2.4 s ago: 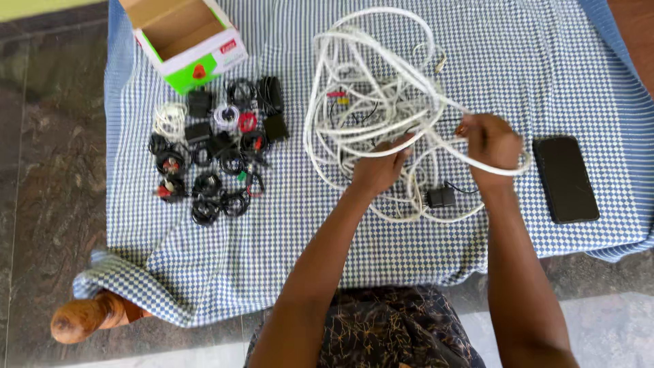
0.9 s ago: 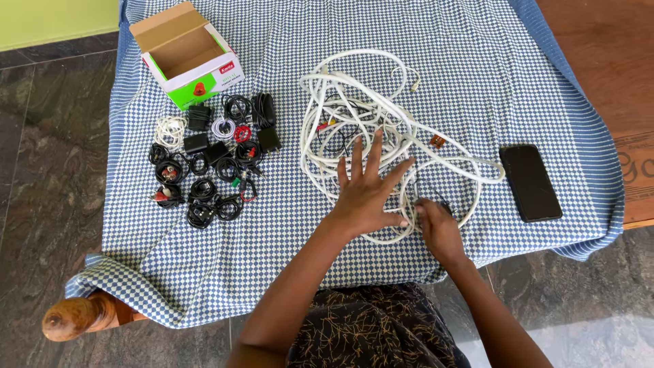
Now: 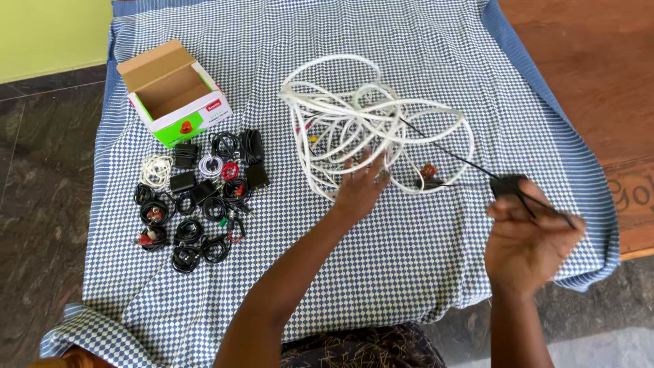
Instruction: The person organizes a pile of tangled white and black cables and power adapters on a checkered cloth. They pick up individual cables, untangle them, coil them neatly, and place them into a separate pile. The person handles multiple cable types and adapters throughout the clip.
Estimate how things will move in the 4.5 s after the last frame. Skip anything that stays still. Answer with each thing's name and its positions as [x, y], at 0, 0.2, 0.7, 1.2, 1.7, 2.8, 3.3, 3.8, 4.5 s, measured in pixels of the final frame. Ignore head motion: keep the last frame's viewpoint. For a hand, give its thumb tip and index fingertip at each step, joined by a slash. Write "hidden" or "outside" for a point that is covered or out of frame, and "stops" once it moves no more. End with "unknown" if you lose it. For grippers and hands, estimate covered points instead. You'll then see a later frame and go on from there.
black power adapter with cord: [429, 184] [442, 208] [435, 256] [416, 274] [384, 231] [305, 200] [336, 232] [309, 197] [307, 210]
tangled bunch of white cables: [353, 128] [357, 133] [371, 97] [365, 132] stops
left hand: [377, 189]/[391, 178] [367, 200]/[398, 187] [371, 129]/[393, 117] [349, 228]/[330, 203] [314, 226]/[312, 225] [304, 207]/[294, 198] [328, 219]/[332, 202] [300, 199]/[296, 186] [297, 212]/[296, 197]
right hand: [576, 251]/[563, 231] [599, 254]/[576, 239] [430, 209]/[438, 190] [416, 225]/[417, 222] [384, 246]/[396, 207] [344, 235]/[335, 234] [358, 200]/[350, 191] [329, 250]/[322, 241] [335, 206]/[331, 202]

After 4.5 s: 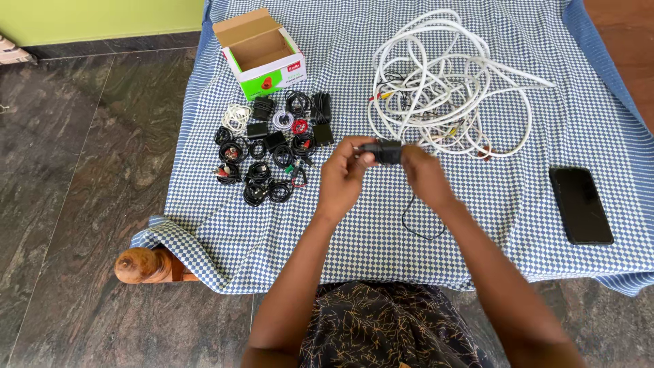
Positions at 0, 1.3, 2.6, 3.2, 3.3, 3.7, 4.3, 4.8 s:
black power adapter with cord: [385, 152] [370, 160] [367, 159] [390, 188] [392, 184] [374, 171] [382, 170] [384, 178]
left hand: [374, 156]/[374, 143] [357, 161]/[366, 148] [357, 161]/[354, 152] [390, 199]/[384, 166] [393, 203]/[395, 173] [377, 179]/[377, 170] [378, 176]/[385, 172] [374, 176]/[384, 177]
right hand: [401, 163]/[397, 158] [412, 165]/[401, 160] [377, 203]/[374, 193] [385, 168]/[398, 147] [379, 173]/[386, 154] [426, 159]/[422, 146] [407, 180]/[405, 167] [400, 189]/[402, 178]

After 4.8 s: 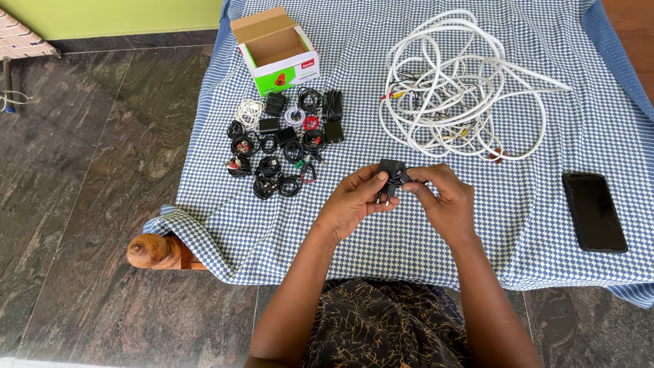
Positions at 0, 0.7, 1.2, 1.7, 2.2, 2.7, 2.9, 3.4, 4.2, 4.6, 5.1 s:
black power adapter with cord: [392, 175] [387, 178] [391, 177] [390, 164] [396, 168] [392, 162] [396, 154] [410, 159] [406, 193] [413, 193] [402, 184]
left hand: [382, 173]/[392, 176] [387, 187]/[395, 174] [390, 184]/[396, 175] [395, 179]/[399, 162] [402, 184]/[406, 168] [399, 177]/[401, 161] [398, 165]/[393, 139] [404, 170]/[399, 164] [391, 204]/[399, 188] [392, 199]/[415, 177] [395, 172]/[407, 174]
right hand: [408, 187]/[410, 176] [406, 195]/[405, 188] [409, 195]/[409, 189] [404, 184]/[406, 179] [412, 184]/[414, 178] [407, 178]/[409, 175] [406, 171]/[409, 168] [412, 176]/[418, 167] [412, 200]/[412, 192] [410, 199]/[408, 184] [415, 185]/[413, 170]

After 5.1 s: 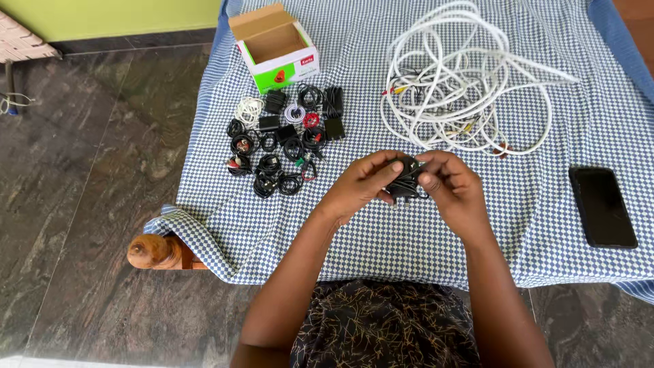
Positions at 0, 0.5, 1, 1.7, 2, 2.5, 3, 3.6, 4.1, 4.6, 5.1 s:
black power adapter with cord: [406, 177] [400, 192] [395, 181] [414, 182] [409, 175] [404, 182] [397, 192] [408, 171] [410, 170] [404, 179] [396, 183]
left hand: [398, 165]/[410, 167] [401, 175]/[411, 175] [396, 162]/[408, 163] [416, 177]/[416, 166] [414, 175]/[413, 162] [412, 191]/[413, 170] [406, 188]/[406, 174] [410, 176]/[404, 170] [416, 191]/[410, 188] [407, 185]/[409, 162] [409, 191]/[408, 167]
right hand: [418, 178]/[417, 163] [410, 184]/[409, 169] [413, 190]/[412, 166] [433, 192]/[440, 179] [427, 189]/[430, 182] [425, 190]/[427, 184] [422, 192]/[423, 184] [424, 179]/[426, 173] [422, 175]/[421, 169] [421, 178]/[422, 172] [411, 183]/[415, 178]

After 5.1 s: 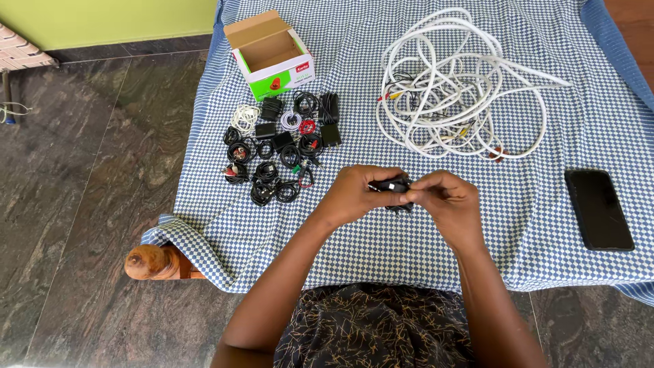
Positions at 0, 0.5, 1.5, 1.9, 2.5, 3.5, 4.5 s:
black power adapter with cord: [394, 191] [395, 192] [391, 169] [396, 167] [403, 169] [399, 169] [401, 163]
left hand: [407, 200]/[406, 175] [407, 198]/[404, 176] [377, 159]/[391, 153] [387, 168]/[391, 155] [387, 180]/[397, 160] [387, 182]/[391, 159] [392, 167]/[392, 153]
right hand: [410, 191]/[413, 186] [413, 157]/[418, 152] [397, 202]/[394, 197] [420, 181]/[422, 170] [412, 174]/[414, 161] [428, 167]/[426, 161] [408, 181]/[426, 148]

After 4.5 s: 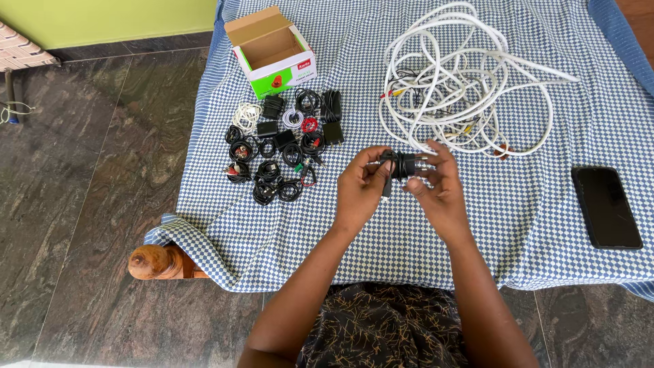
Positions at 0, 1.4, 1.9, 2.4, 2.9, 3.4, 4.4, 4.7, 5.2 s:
black power adapter with cord: [400, 165] [394, 167] [351, 145] [319, 80] [326, 83] stops
tangled bunch of white cables: [456, 83] [456, 83] [456, 83] [456, 83] [456, 83] [447, 107] [443, 91] [423, 97] [440, 103]
left hand: [391, 167]/[391, 154] [384, 170]/[384, 150] [348, 155]/[339, 142] [328, 97]/[324, 96] [323, 91]/[325, 89] [394, 112]/[391, 111] [377, 104]/[380, 101] [374, 121]/[367, 111] [395, 130]/[396, 127]
right hand: [408, 182]/[425, 148] [401, 177]/[399, 159] [359, 152]/[362, 140] [336, 99]/[329, 78] [354, 89]/[343, 79] [404, 154]/[399, 151] [473, 153]/[476, 136] [494, 141]/[489, 121] [414, 168]/[410, 155]

